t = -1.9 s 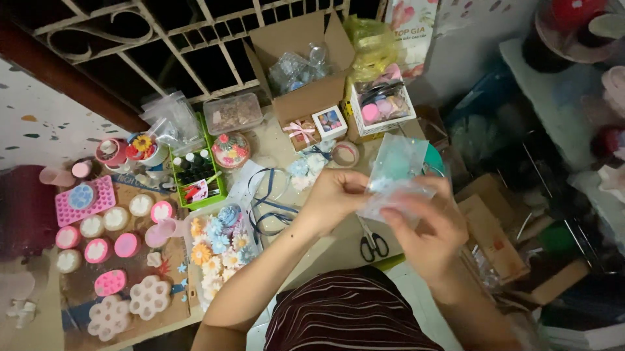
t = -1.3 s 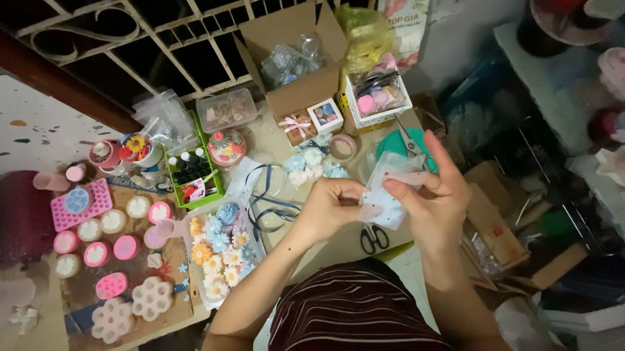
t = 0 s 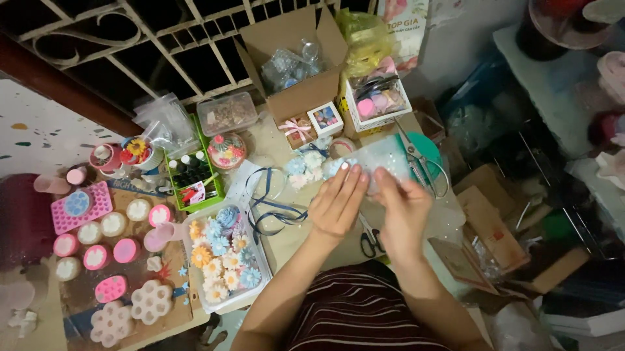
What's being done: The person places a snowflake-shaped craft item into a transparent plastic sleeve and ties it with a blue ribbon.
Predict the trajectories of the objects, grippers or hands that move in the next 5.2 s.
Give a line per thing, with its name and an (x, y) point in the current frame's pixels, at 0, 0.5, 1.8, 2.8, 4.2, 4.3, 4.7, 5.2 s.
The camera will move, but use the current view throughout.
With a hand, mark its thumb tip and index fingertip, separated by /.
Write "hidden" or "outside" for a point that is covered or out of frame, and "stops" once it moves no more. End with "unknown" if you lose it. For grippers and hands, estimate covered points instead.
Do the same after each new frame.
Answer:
clear plastic sleeve with blue snowflake piece: (376, 164) (366, 189) (258, 248) (233, 277) (325, 198) (316, 186) (354, 178) (371, 179)
dark blue ribbon: (261, 199) (261, 199) (261, 199) (227, 184) (370, 195) (386, 184) (382, 185) (422, 185)
left hand: (357, 185)/(362, 173) (351, 195)/(356, 188) (256, 248)/(259, 246) (225, 275)/(230, 272) (329, 203)/(332, 195) (321, 183)/(323, 176) (355, 169)/(352, 169) (372, 178)/(364, 174)
right hand: (382, 175)/(380, 167) (382, 175)/(376, 172) (337, 201)/(336, 198) (269, 199)/(271, 197) (376, 188)/(371, 183) (388, 175)/(383, 170) (381, 184)/(373, 170) (379, 188)/(376, 185)

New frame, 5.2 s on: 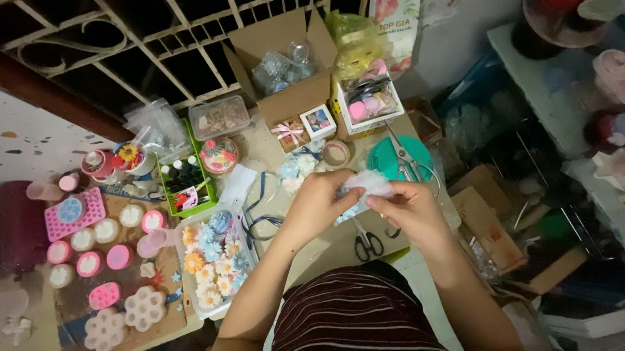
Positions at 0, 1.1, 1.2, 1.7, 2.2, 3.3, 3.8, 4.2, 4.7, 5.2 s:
clear plastic sleeve with blue snowflake piece: (361, 192) (358, 208) (357, 209) (356, 208) (355, 212) (399, 187) (411, 168) (405, 156) (409, 153) (410, 159)
dark blue ribbon: (394, 232) (370, 175) (365, 181) (360, 176) (361, 184) (402, 160) (423, 149) (440, 136) (438, 138) (433, 143)
left hand: (361, 193)/(354, 188) (359, 191)/(356, 190) (359, 194)/(356, 191) (357, 192)/(359, 193) (357, 194)/(360, 187) (403, 176)/(397, 171) (411, 158)/(404, 158) (399, 143)/(391, 148) (402, 142)/(395, 145) (405, 143)/(396, 146)
right hand: (370, 200)/(368, 197) (373, 198)/(369, 193) (368, 199)/(364, 192) (369, 197)/(365, 195) (373, 196)/(371, 195) (416, 174)/(412, 160) (424, 156)/(424, 153) (454, 167)/(454, 159) (411, 197)/(405, 190) (418, 136)/(419, 133)

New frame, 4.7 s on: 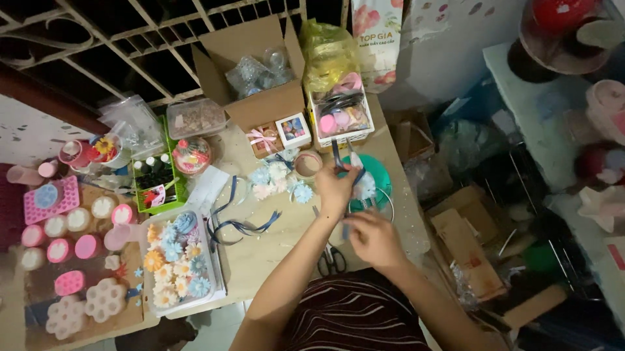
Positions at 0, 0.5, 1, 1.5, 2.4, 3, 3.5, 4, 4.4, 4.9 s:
clear plastic sleeve with blue snowflake piece: (363, 180) (364, 186) (366, 194) (364, 189) (367, 178) (365, 186) (371, 188) stops
dark blue ribbon: (356, 178) (358, 178) (360, 182) (336, 186) (363, 188) (362, 187) (370, 180) (374, 172) stops
left hand: (357, 168)/(350, 170) (360, 170)/(352, 172) (365, 175)/(358, 177) (354, 179)/(354, 175) (364, 174)/(362, 178) (357, 181)/(358, 179) (358, 184)/(356, 177) (357, 190)/(356, 177) (350, 182)/(350, 187) (362, 173)/(357, 172)
right hand: (352, 228)/(346, 220) (371, 164)/(373, 161) (347, 153)/(345, 155) (349, 197)/(346, 189) (372, 188)/(370, 192) (370, 193)/(368, 186) (378, 177)/(379, 176) (385, 165)/(386, 164) stops

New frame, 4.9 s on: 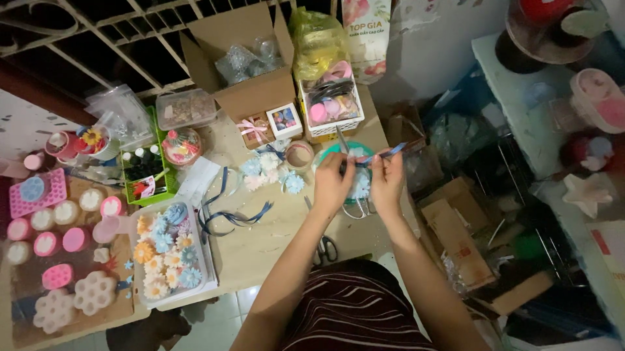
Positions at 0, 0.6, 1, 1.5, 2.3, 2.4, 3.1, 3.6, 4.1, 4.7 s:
clear plastic sleeve with blue snowflake piece: (359, 179) (356, 183) (351, 183) (355, 184) (353, 186) (354, 186) (347, 189) (344, 184) (354, 182) (354, 180)
left hand: (351, 162)/(347, 161) (348, 160)/(350, 166) (345, 162)/(346, 174) (347, 162)/(349, 169) (356, 174)/(356, 175) (356, 174)/(356, 176) (342, 133)/(347, 139) (345, 128)/(346, 129) (354, 157)/(350, 157) (345, 158)/(343, 166)
right hand: (376, 156)/(379, 155) (385, 161)/(386, 162) (392, 165)/(391, 164) (364, 169)/(365, 168) (372, 168)/(367, 171) (374, 169)/(370, 170) (347, 180)/(347, 176) (349, 174)/(360, 181) (358, 172)/(358, 164) (364, 163)/(367, 164)

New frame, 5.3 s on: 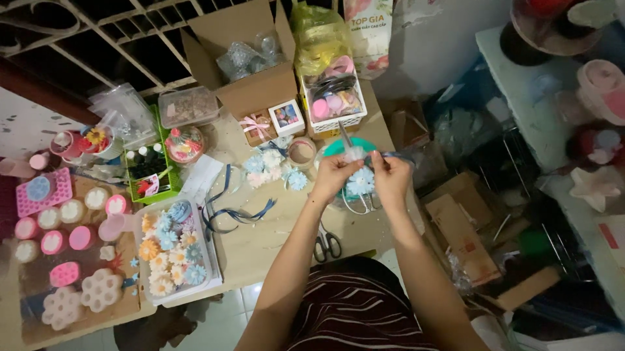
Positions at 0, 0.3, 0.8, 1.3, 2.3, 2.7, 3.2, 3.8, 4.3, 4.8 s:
dark blue ribbon: (366, 161) (367, 161) (367, 160) (362, 173) (360, 170) (356, 168) (358, 169) (359, 165) stops
left hand: (361, 163)/(362, 164) (361, 165)/(362, 165) (357, 163)/(358, 165) (355, 161)/(355, 161) (355, 164)/(357, 164) (337, 161)/(339, 166) (352, 174)/(351, 172) (351, 167)/(354, 160) (354, 166)/(354, 150) (355, 165)/(354, 146)
right hand: (372, 154)/(372, 159) (379, 152)/(378, 158) (380, 160)/(377, 156) (367, 172)/(369, 166) (367, 173)/(364, 170) (368, 172)/(365, 168) (365, 172)/(364, 168) stops

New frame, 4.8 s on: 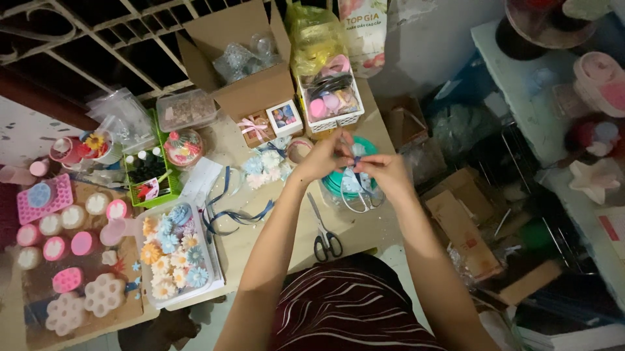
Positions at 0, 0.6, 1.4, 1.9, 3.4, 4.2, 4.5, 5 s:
left hand: (351, 163)/(350, 145) (351, 156)/(349, 157) (351, 160)/(348, 159) (340, 159)/(340, 160) (356, 162)/(344, 151) (348, 155)/(346, 155) (346, 153)/(345, 155) (352, 159)/(336, 144)
right hand: (360, 165)/(359, 162) (358, 166)/(359, 160) (361, 167)/(363, 163) (374, 163)/(372, 162) (366, 161)/(368, 157) (367, 159)/(366, 160) (373, 158)/(371, 161) (366, 162)/(368, 154)

